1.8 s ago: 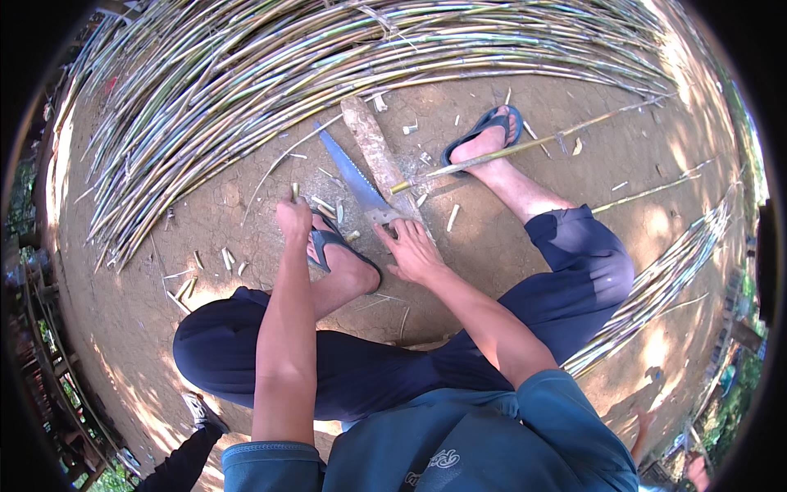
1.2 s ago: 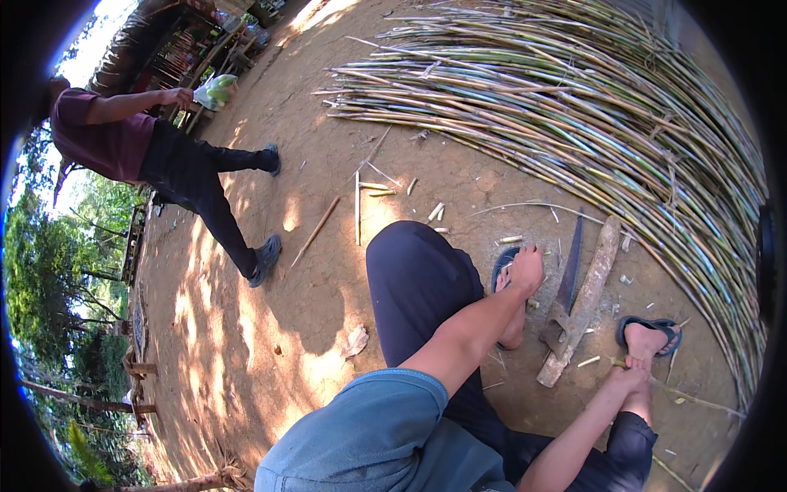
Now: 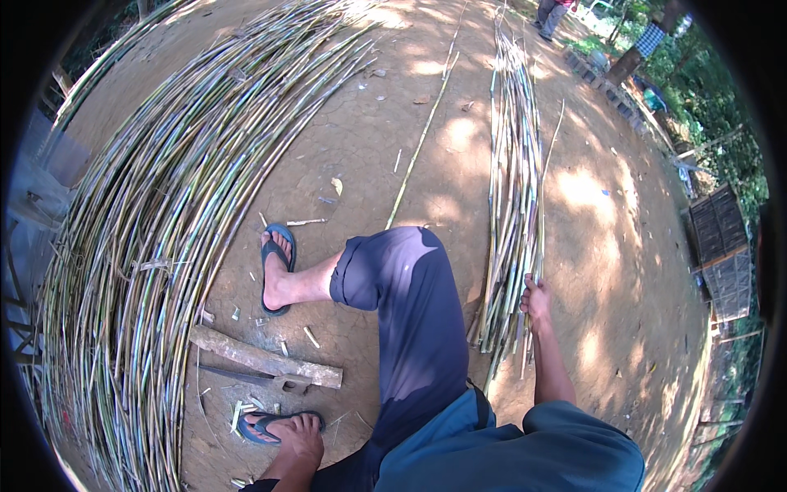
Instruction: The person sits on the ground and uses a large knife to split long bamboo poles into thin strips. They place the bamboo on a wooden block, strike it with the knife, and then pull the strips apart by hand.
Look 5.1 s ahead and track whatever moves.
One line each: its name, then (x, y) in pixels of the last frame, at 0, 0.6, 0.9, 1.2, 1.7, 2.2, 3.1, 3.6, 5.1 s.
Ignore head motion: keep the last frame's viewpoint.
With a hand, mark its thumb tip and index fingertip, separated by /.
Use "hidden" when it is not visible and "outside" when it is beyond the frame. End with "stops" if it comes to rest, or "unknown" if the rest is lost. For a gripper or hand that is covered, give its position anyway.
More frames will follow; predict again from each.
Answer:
thin bamboo pole: (542, 203) (540, 194) (555, 187) (543, 189) (546, 191) (546, 191) hidden hidden hidden
left hand: (318, 436)/(311, 420) (319, 436)/(311, 421) (322, 433)/(312, 417) (317, 434)/(308, 418) (321, 433)/(313, 416) (323, 442)/(323, 431) (310, 436)/(302, 425) unknown
right hand: (527, 277)/(526, 276) (523, 274)/(522, 268) (538, 251)/(537, 250) (529, 247)/(527, 251) (485, 288)/(499, 271) (460, 234)/(470, 221) (335, 344)/(326, 333) (324, 330)/(316, 313) (332, 281)/(317, 256)

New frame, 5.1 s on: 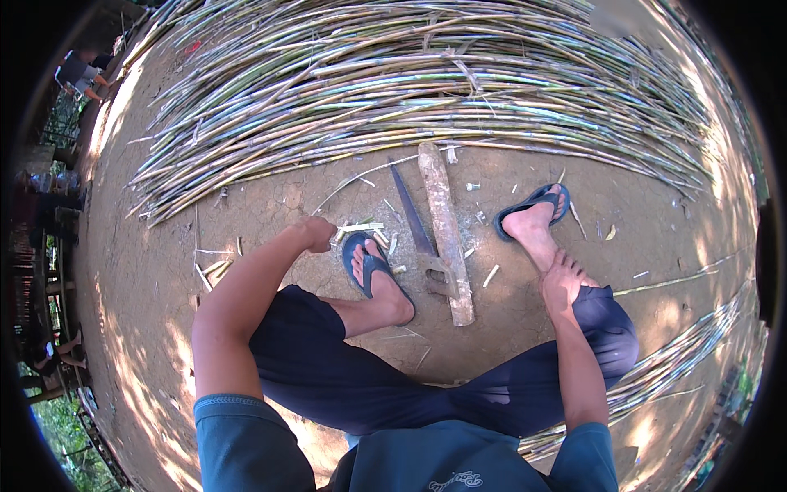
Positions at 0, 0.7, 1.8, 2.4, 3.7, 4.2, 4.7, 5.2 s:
thin bamboo pole: hidden (399, 137) (379, 119) (444, 108) (437, 203) (481, 216) (550, 216) (573, 229)
left hand: (328, 246)/(329, 236) (338, 147)/(330, 134) (245, 151)/(231, 149) (121, 248)/(118, 262) (279, 215)/(268, 216) (327, 235)/(309, 223) (396, 214)/(391, 199) (449, 228)/(438, 220)
right hand: (550, 274)/(566, 251) (557, 278)/(569, 246) (550, 268)/(555, 252) (536, 103)/(520, 99) (654, 217)/(644, 214) (644, 216)/(643, 219) (605, 222)/(604, 226) (428, 288)/(432, 274)

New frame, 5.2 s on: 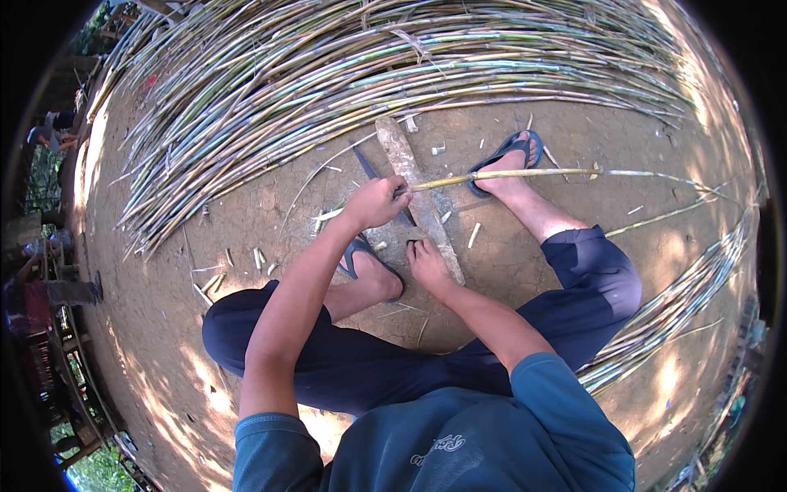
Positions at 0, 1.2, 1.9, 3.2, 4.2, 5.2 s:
hand saw with wooden handle: (401, 212) (443, 263) (440, 258) (514, 223) (516, 217) (516, 217)
wooden log block: (421, 199) (421, 199) (421, 199) (421, 199) (460, 157) (450, 176)
thin bamboo pole: (541, 172) (557, 173) (556, 183) (547, 138) (555, 155) (544, 174)
left hand: (411, 198)/(401, 192) (406, 205)/(398, 202) (415, 218)/(409, 216) (397, 154)/(387, 151) (394, 182)/(383, 183) (399, 208)/(389, 208)
right hand: (413, 262)/(414, 247) (455, 315)/(464, 321) (465, 322)/(469, 331) (485, 255)/(493, 260) (462, 231)/(485, 202) (455, 249)/(479, 224)

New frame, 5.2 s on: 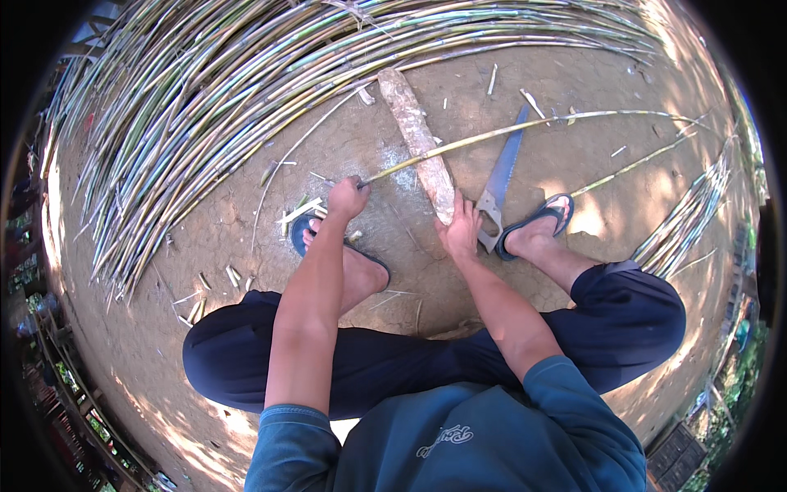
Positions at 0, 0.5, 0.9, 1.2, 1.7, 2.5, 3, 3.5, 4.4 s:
hand saw with wooden handle: (500, 178) (497, 176) (492, 176) (490, 180) (490, 180) (490, 180) (490, 180) (492, 176) (441, 300)
wooden log block: (419, 143) (422, 162) (422, 162) (425, 151) (527, 228) (400, 158) (423, 144) (426, 163) (426, 163)
thin bamboo pole: (523, 125) (528, 123) (531, 117) (510, 87) (512, 74) (504, 50) (516, 87) (532, 120) (561, 126)
left hand: (370, 187)/(359, 188) (367, 186)/(357, 186) (366, 177)/(357, 176) (354, 130)/(340, 131) (344, 110)/(329, 109) (305, 84)/(291, 82) (333, 135)/(323, 136) (371, 177)/(362, 177) (396, 187)/(390, 181)
right hand: (439, 220)/(460, 190) (472, 230)/(488, 221) (474, 222)/(494, 215) (445, 240)/(468, 206) (609, 239)/(586, 178) (432, 172)/(414, 144) (432, 228)/(456, 195) (473, 239)/(480, 222) (480, 311)/(491, 270)

